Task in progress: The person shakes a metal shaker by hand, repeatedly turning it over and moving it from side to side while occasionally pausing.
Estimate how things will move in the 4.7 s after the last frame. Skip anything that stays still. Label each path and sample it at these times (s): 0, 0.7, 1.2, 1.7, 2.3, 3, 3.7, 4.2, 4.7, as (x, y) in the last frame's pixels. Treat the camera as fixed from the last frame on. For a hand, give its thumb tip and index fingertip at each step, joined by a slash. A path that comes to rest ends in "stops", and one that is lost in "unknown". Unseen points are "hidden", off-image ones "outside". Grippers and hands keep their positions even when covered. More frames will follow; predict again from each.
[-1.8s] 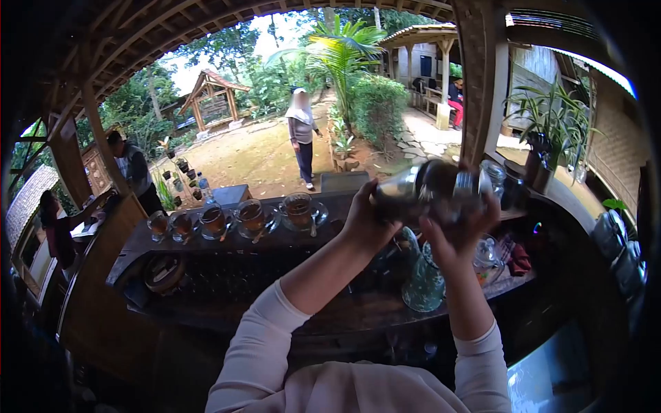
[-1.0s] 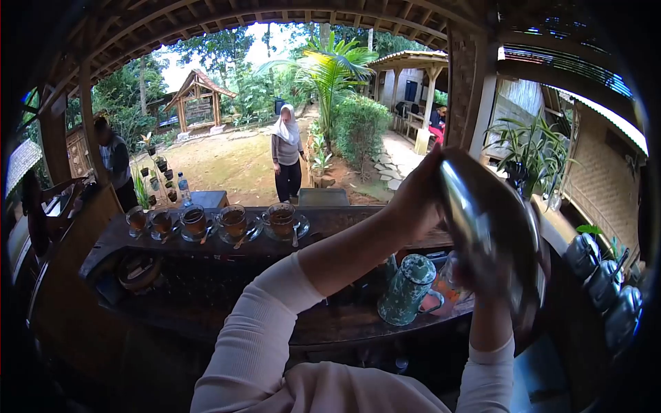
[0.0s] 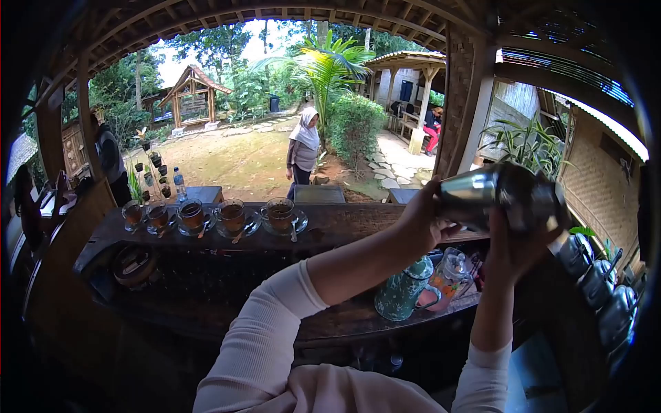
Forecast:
stainless steel cocktail shaker: (496, 199) (492, 250) (452, 216) (363, 207) (255, 255) (207, 223) (156, 291) (173, 279) (194, 247)
left hand: (441, 173)/(458, 184) (439, 181)/(464, 186) (403, 215)/(426, 214) (328, 223)/(351, 220) (231, 200)/(272, 193) (211, 242)/(240, 232) (146, 244)/(176, 227) (165, 262)/(181, 244) (193, 251)/(203, 242)
right hand: (506, 207)/(542, 189) (468, 253)/(514, 232) (446, 235)/(482, 190) (359, 226)/(393, 183) (258, 281)/(258, 207) (182, 261)/(171, 226) (180, 362)/(145, 338) (170, 309)/(153, 283) (192, 279)/(186, 241)

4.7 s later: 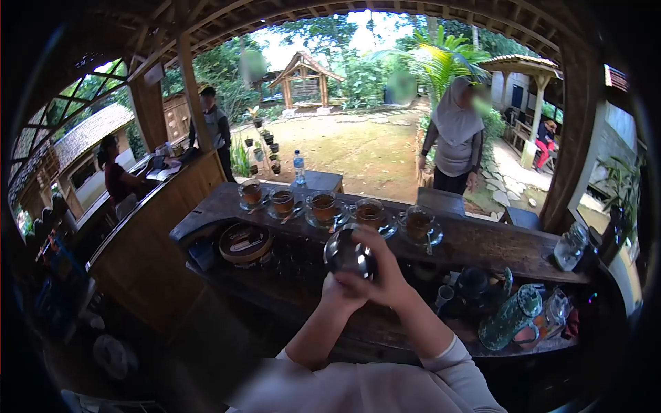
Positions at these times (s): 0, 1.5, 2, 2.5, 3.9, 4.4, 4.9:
stainless steel cocktail shaker: (348, 256) (566, 377) hidden (620, 304) (372, 273) (249, 344) (228, 353)
left hand: (339, 255)/(354, 250) (581, 273)/(598, 291) (615, 269)/(627, 286) (595, 265)/(599, 277) (374, 275)/(377, 260) (225, 305)/(249, 291) (209, 309)/(223, 292)

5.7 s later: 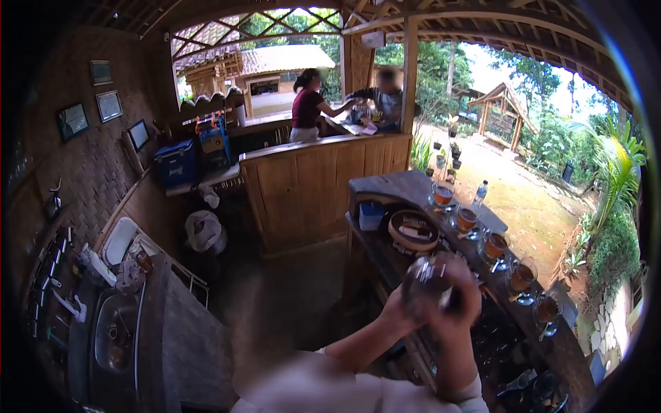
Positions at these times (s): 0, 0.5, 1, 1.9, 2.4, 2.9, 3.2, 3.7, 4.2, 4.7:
stainless steel cocktail shaker: (429, 286) (435, 324) (478, 330) (547, 346) hidden hidden hidden hidden hidden (603, 339)
left hand: (413, 273)/(434, 273) (424, 274)/(446, 282) (470, 263)/(498, 273) (563, 293)/(578, 307) unknown
right hand: (416, 304)/(439, 276) (434, 352)/(450, 330) (460, 363)/(476, 348) (516, 376)/(521, 377) unknown

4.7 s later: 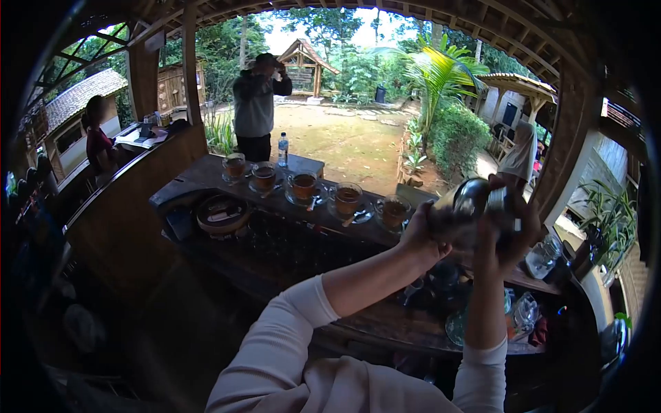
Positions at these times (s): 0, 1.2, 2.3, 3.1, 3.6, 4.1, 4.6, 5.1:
stainless steel cocktail shaker: (470, 212) (269, 229) (347, 269) (534, 259) (563, 283) (574, 278) (561, 228) (456, 211)
left hand: (433, 199)/(457, 202) (259, 239)/(266, 220) (349, 209)/(383, 220) (500, 220)/(520, 233) (555, 183)/(573, 190) (567, 184)/(581, 186) (522, 192)/(541, 204) (415, 199)/(447, 192)
right hand: (482, 225)/(508, 197) (258, 245)/(261, 212) (331, 366)/(310, 350) (531, 287)/(571, 278) (552, 336)/(607, 276) (598, 287)/(580, 255) (543, 231)/(569, 216) (444, 258)/(468, 195)

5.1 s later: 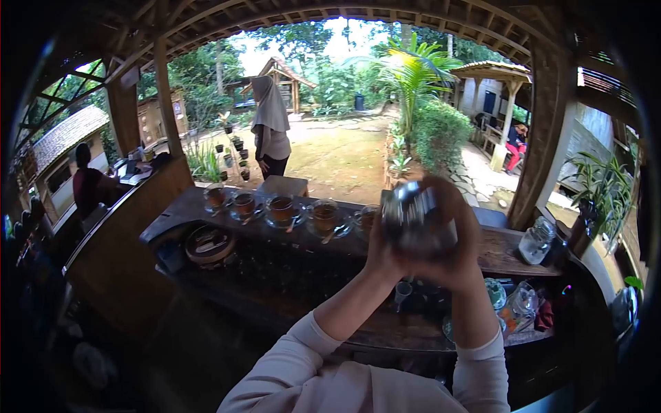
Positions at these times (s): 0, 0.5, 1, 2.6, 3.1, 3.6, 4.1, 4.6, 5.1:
stainless steel cocktail shaker: (416, 219) (305, 221) (248, 262) (238, 281) (239, 280) (228, 319) (267, 294) (303, 252) (354, 245)
left hand: (378, 211)/(409, 199) (301, 243)/(324, 233) (250, 249)/(269, 237) (221, 277)/(238, 267) (258, 263)/(238, 256) (225, 256)/(249, 250) (258, 250)/(289, 245) (303, 240)/(328, 241) (328, 248)/(352, 244)
right hand: (402, 271)/(417, 204) (280, 265)/(279, 216) (239, 308)/(230, 268) (227, 309)/(224, 268) (229, 310)/(219, 279) (251, 388)/(224, 383) (267, 334)/(250, 309) (293, 290)/(294, 259) (336, 275)/(356, 237)

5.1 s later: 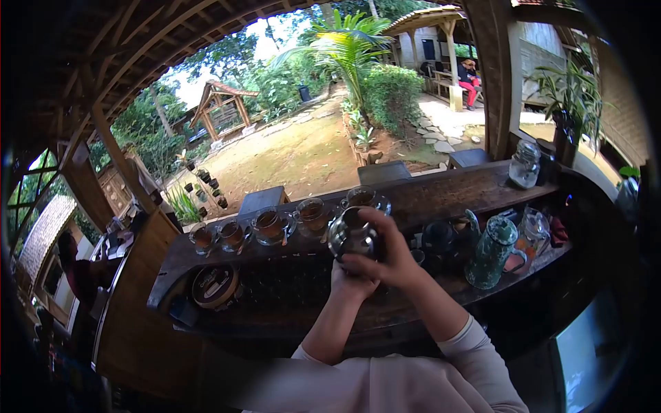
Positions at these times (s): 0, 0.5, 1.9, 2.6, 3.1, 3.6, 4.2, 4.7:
stainless steel cocktail shaker: (354, 236) (471, 239) (605, 269) (582, 157) (522, 169) (354, 269) (235, 285) (227, 322)
left hand: (329, 247)/(351, 235) (417, 226)/(443, 225) (589, 159)/(604, 160) (523, 140)/(533, 147) (460, 151)/(488, 149) (334, 204)/(353, 189) (225, 288)/(234, 265) (222, 314)/(223, 297)
right hand: (349, 276)/(355, 231) (469, 284)/(499, 247) (618, 268)/(624, 220) (606, 179)/(634, 160) (531, 183)/(574, 153) (378, 350)/(363, 362) (247, 325)/(228, 295) (236, 369)/(205, 353)

